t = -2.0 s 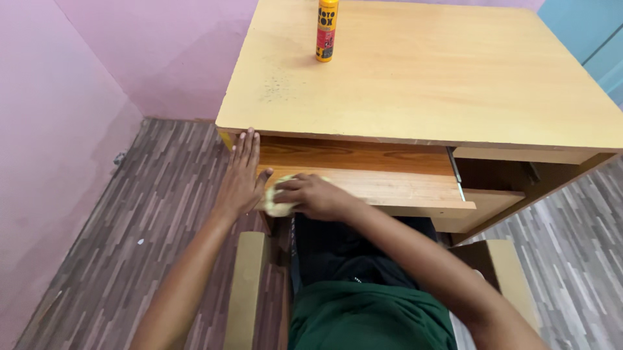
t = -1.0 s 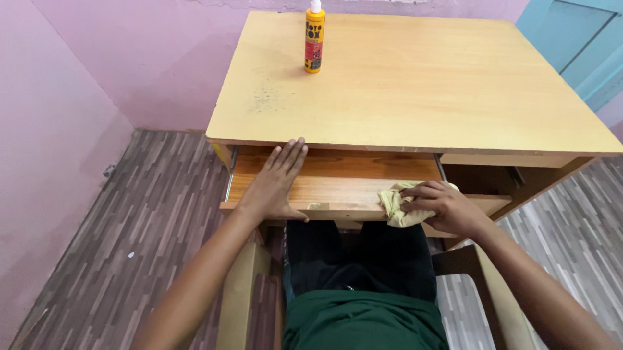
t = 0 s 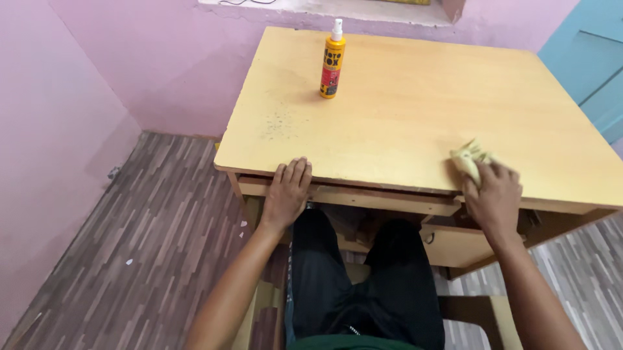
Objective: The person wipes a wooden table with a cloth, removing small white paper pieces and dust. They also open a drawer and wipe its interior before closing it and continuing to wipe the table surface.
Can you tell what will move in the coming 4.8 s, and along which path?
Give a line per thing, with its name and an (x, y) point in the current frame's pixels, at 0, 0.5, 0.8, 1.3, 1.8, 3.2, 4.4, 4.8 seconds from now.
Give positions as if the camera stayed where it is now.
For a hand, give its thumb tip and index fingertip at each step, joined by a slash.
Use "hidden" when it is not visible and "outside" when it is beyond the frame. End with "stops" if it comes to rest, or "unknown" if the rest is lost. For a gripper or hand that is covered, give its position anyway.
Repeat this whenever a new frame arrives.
pale yellow cloth: (472, 161) (335, 151) (328, 130) (306, 127) (303, 103) (357, 98) (414, 74) (388, 73)
shallow wooden sliding drawer: (346, 197) (346, 181) (346, 181) (346, 181) (346, 181) (346, 181) hidden hidden
left hand: (311, 194)/(309, 162) (282, 132)/(272, 116) (268, 118)/(260, 107) (239, 107)/(246, 105) (187, 102)/(208, 104) (338, 123)/(316, 100) (379, 100)/(357, 87) (382, 101)/(357, 85)
right hand: (463, 176)/(472, 161) (323, 165)/(315, 148) (330, 152)/(325, 138) (297, 152)/(291, 130) (293, 109)/(301, 105) (355, 114)/(351, 98) (406, 87)/(408, 76) (389, 90)/(388, 77)

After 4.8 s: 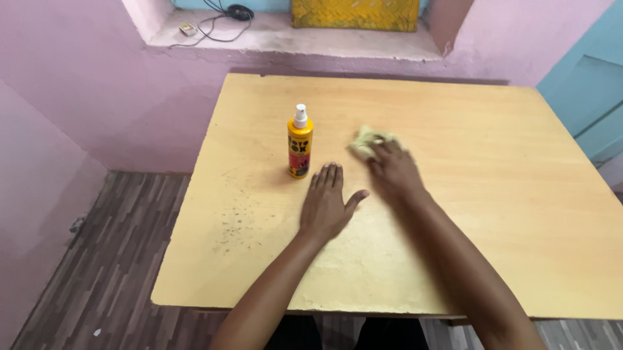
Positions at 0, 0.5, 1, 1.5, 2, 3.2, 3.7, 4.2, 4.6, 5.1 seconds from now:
pale yellow cloth: (371, 143) (333, 133) (325, 134) (458, 122) (363, 163) (493, 167) (456, 186) (484, 201) (552, 203) (497, 223)
left hand: (366, 191)/(334, 164) (366, 177)/(336, 168) (369, 175)/(332, 145) (368, 174)/(333, 145) (364, 174)/(335, 146) (372, 187)/(351, 156) (459, 202)/(431, 168) (458, 205)/(431, 173) (455, 204)/(429, 175) (483, 221)/(464, 184)
right hand: (374, 164)/(372, 147) (345, 149)/(342, 135) (340, 151)/(329, 136) (455, 136)/(461, 125) (360, 184)/(356, 170) (496, 181)/(505, 168) (462, 212)/(462, 192) (488, 222)/(494, 204) (550, 226)/(558, 213) (501, 250)/(506, 226)

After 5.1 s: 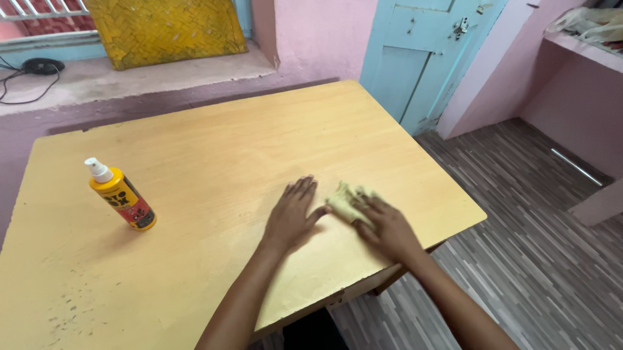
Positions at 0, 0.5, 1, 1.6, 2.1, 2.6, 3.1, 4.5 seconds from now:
pale yellow cloth: (349, 202) (440, 165) (392, 154) (332, 137) (306, 138) (371, 109) (283, 118) (269, 108)
left hand: (329, 207)/(312, 179) (348, 214)/(327, 188) (331, 176)/(311, 154) (318, 162)/(287, 144) (307, 147)/(288, 145) (306, 145)/(272, 123) (284, 132)/(262, 119) (281, 125)/(257, 120)
right hand: (357, 224)/(357, 202) (428, 184)/(433, 180) (392, 165)/(398, 154) (338, 147)/(339, 136) (317, 151)/(311, 138) (370, 119)/(374, 112) (296, 131)/(293, 123) (280, 117)/(276, 106)

